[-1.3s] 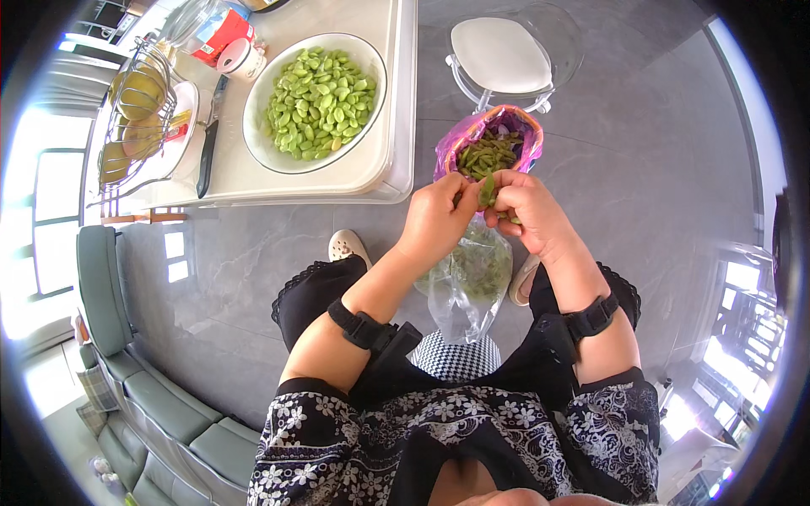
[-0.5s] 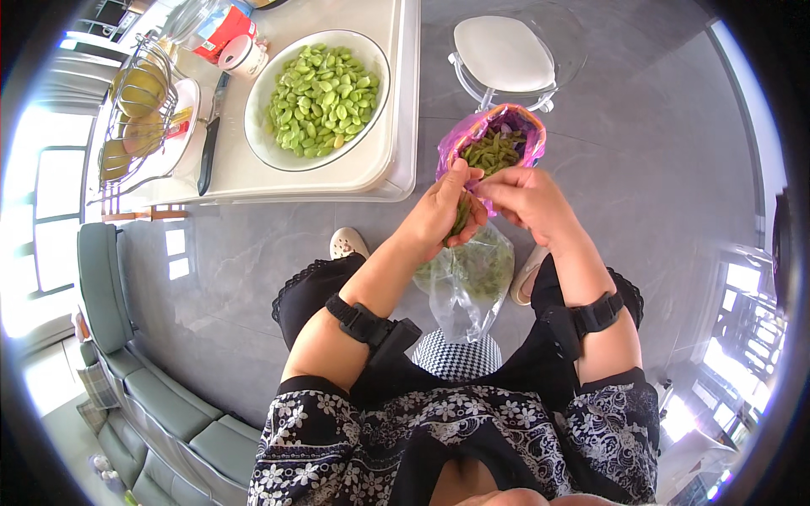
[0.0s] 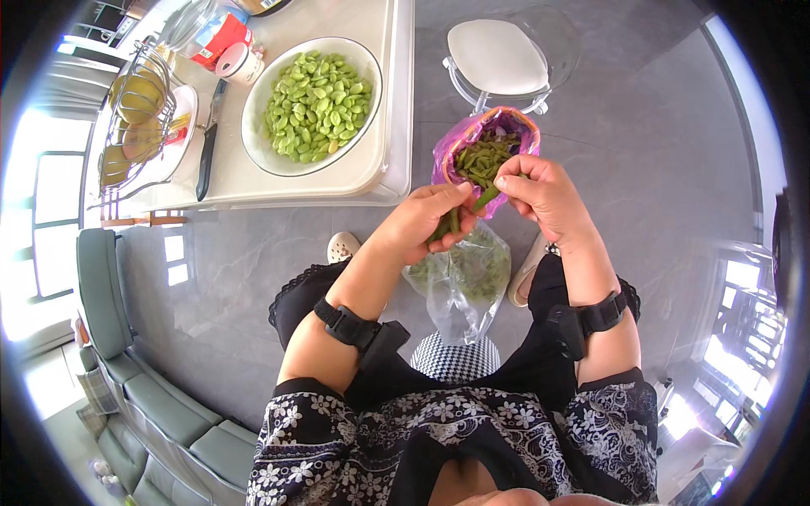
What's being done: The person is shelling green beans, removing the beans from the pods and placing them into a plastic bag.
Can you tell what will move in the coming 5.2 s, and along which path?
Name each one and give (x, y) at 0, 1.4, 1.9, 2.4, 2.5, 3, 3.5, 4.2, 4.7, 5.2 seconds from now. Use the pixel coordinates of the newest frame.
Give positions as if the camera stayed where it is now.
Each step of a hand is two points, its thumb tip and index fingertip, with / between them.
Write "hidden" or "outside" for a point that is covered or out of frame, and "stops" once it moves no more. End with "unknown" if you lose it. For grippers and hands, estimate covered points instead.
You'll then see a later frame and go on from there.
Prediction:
green bean pod: (486, 196) (488, 187) (481, 194) (479, 207) (483, 207) (491, 172) hidden hidden hidden hidden
handful of shelled beans: hidden (516, 213) (509, 217) (500, 219) (499, 220) hidden hidden hidden hidden (507, 197)
left hand: (460, 177)/(472, 204) (478, 190)/(473, 192) (474, 192)/(474, 206) (474, 210)/(471, 207) (473, 208)/(470, 203) (460, 170)/(472, 174) (472, 184)/(480, 201) stops
right hand: (500, 177)/(498, 180) (498, 192)/(505, 195) (483, 190)/(488, 193) (484, 200)/(479, 200) (487, 200)/(481, 198) (501, 171)/(491, 164) (491, 178)/(492, 180) (499, 183)/(488, 168) stops

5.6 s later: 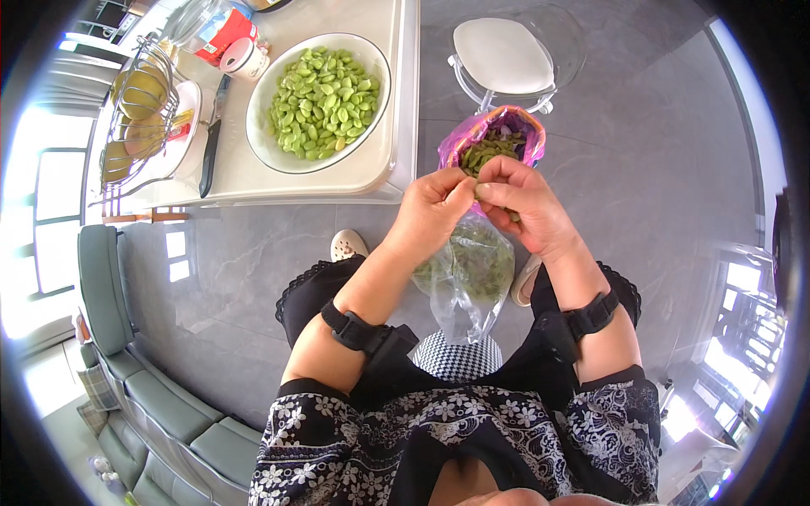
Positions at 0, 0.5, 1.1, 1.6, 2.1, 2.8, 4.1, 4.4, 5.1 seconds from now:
green bean pod: (477, 187) (485, 208) (485, 208) (493, 166) hidden hidden hidden hidden hidden
green bean pod: hidden hidden hidden hidden (452, 231) (486, 189) (481, 189) (479, 188) hidden
handful of shelled beans: (513, 214) (506, 216) (500, 219) (519, 188) (485, 210) hidden (511, 210) (509, 206) (517, 202)
left hand: (470, 178)/(471, 199) (476, 199)/(470, 209) (474, 198)/(471, 200) (455, 163)/(479, 189) (443, 158)/(482, 183) (473, 186)/(480, 202) (472, 180)/(477, 195) (471, 186)/(470, 196) (448, 148)/(480, 173)
right hand: (489, 188)/(485, 180) (489, 201)/(480, 199) (489, 197)/(479, 199) (507, 163)/(496, 157) (465, 220)/(462, 215) (496, 186)/(492, 177) (496, 193)/(488, 178) (493, 185)/(485, 181) (481, 196)/(476, 196)

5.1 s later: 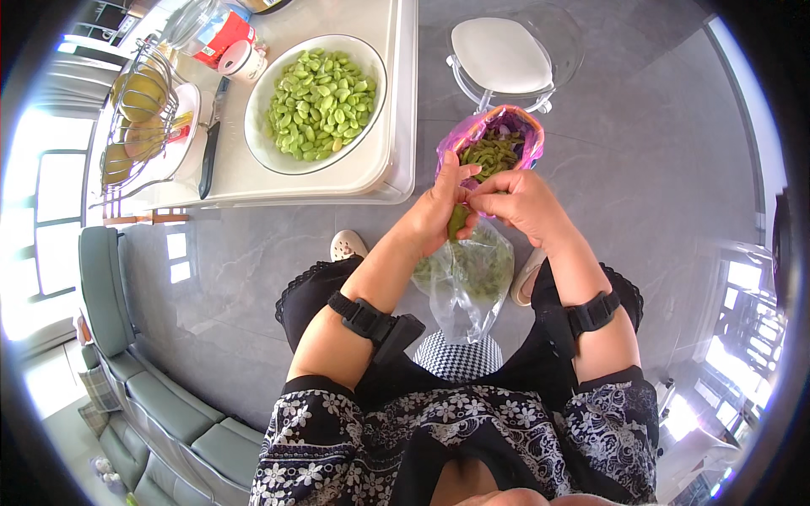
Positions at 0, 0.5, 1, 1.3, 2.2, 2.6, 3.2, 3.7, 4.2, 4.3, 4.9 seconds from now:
green bean pod: (461, 213) (487, 190) (494, 180) (497, 180) (488, 189) (480, 197) (478, 202) (481, 207) (481, 206) stops
handful of shelled beans: (516, 202) (522, 200) hidden hidden (519, 209) (515, 213) (508, 218) stops
left hand: (447, 148)/(480, 173) (476, 173)/(489, 201) (478, 173)/(484, 198) (482, 175)/(490, 201) (473, 164)/(487, 194) (476, 180)/(484, 202) (474, 191)/(474, 208) (474, 197)/(470, 210) (472, 201)/(465, 209) stops
right hand: (480, 196)/(476, 196) (501, 173)/(495, 170) (499, 182)/(489, 168) (498, 179)/(491, 167) (503, 185)/(496, 171) (482, 193)/(491, 187) (485, 193)/(487, 195) (489, 204)/(480, 199) (492, 205)/(479, 197) (498, 205)/(480, 194) (487, 201)/(481, 194)

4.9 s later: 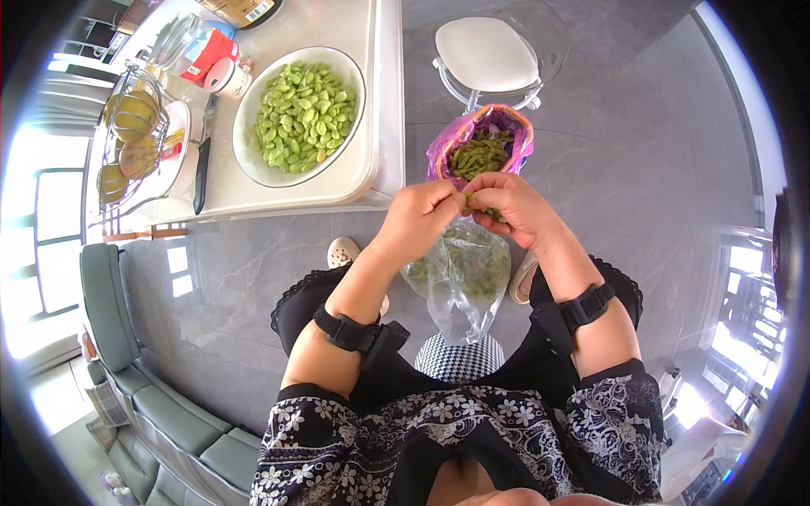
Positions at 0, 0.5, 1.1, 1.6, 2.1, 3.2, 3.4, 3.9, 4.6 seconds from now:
green bean pod: hidden hidden (466, 213) (451, 224) (449, 224) (472, 189) (475, 183) (474, 187) (463, 200)
handful of shelled beans: (495, 215) (515, 198) (500, 200) (484, 203) (481, 207) (496, 206) (499, 206) (500, 208) (536, 176)
left hand: (460, 198)/(452, 205) (460, 184)/(452, 194) (459, 151)/(485, 172) (442, 162)/(471, 173) (443, 171)/(468, 183) (454, 185)/(462, 204) (459, 184)/(469, 206) (465, 193)/(461, 193) (456, 196)/(448, 206)
right hand: (474, 201)/(467, 195) (503, 180)/(493, 175) (497, 187)/(500, 193) (463, 210)/(464, 208) (462, 215)/(460, 211) (480, 187)/(481, 178) (483, 184)/(482, 171) (481, 188)/(482, 173) (470, 191)/(465, 189)

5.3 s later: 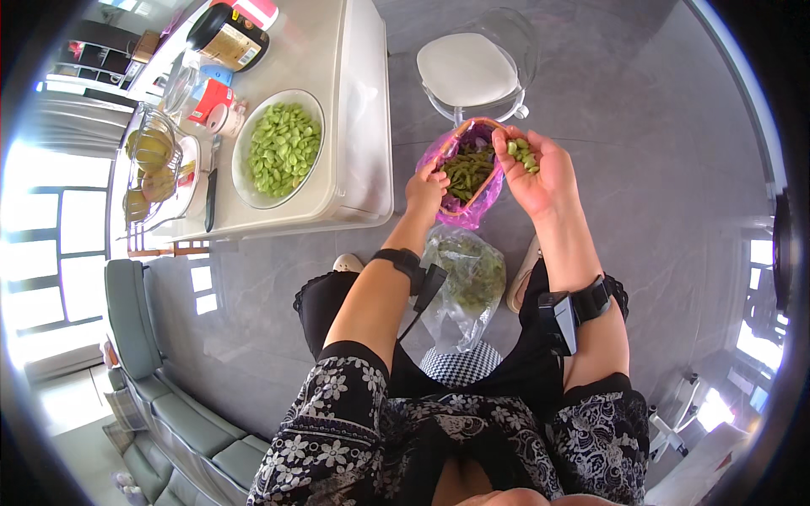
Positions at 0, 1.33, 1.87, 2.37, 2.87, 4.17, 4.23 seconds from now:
clear plastic bag of bean pods: (463, 281) (440, 283) (445, 283) (460, 272) (449, 271) (444, 279) (468, 281)
handful of shelled beans: (521, 154) (274, 119) hidden hidden hidden hidden hidden
left hand: (443, 170)/(439, 160) (403, 276)/(404, 273) (405, 276)/(409, 271) (415, 267)/(420, 281) (418, 286)/(418, 286) (415, 264)/(421, 271) (430, 268)/(437, 278)
right hand: (526, 130)/(511, 126) (263, 109)/(258, 100) (429, 280)/(426, 281) (498, 265)/(505, 229) (494, 263)/(498, 251) (473, 271)/(472, 260) (482, 268)/(481, 257)

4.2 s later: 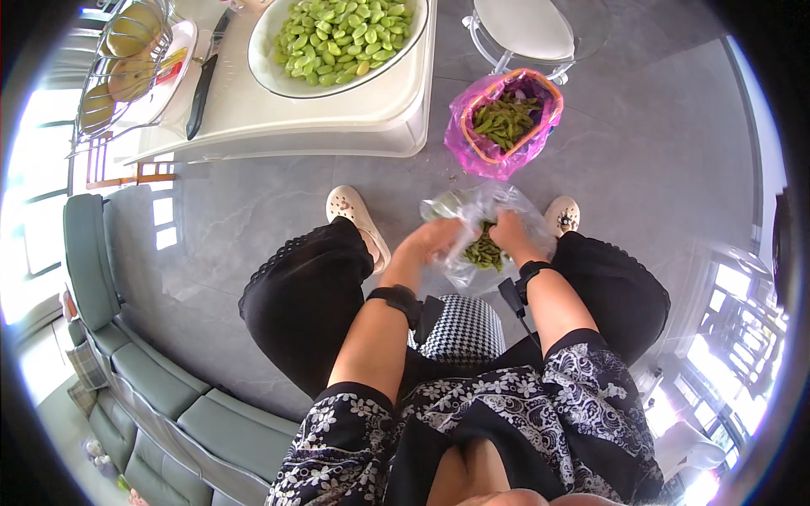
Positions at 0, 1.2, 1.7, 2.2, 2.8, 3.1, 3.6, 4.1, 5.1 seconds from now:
clear plastic bag of bean pods: (482, 235) (468, 230) (464, 230) (461, 237) stops
large handful of bean pods: hidden hidden hidden hidden (466, 231) (449, 234) (450, 236) (456, 253) (475, 252)
left hand: (443, 216)/(447, 228) (399, 197)/(409, 201) (389, 199)/(380, 188) (444, 285)/(440, 284) (451, 199)/(464, 207) (443, 200)/(459, 210) (448, 206)/(459, 214) (459, 206)/(478, 230) (487, 210)/(493, 222)
right hand: (489, 222)/(488, 210) (456, 245)/(446, 208) (462, 223)/(455, 218) (490, 218)/(485, 198) (471, 235)/(464, 207) (461, 252)/(453, 210) (470, 232)/(468, 218) (497, 222)/(493, 218) (509, 216)/(511, 205)

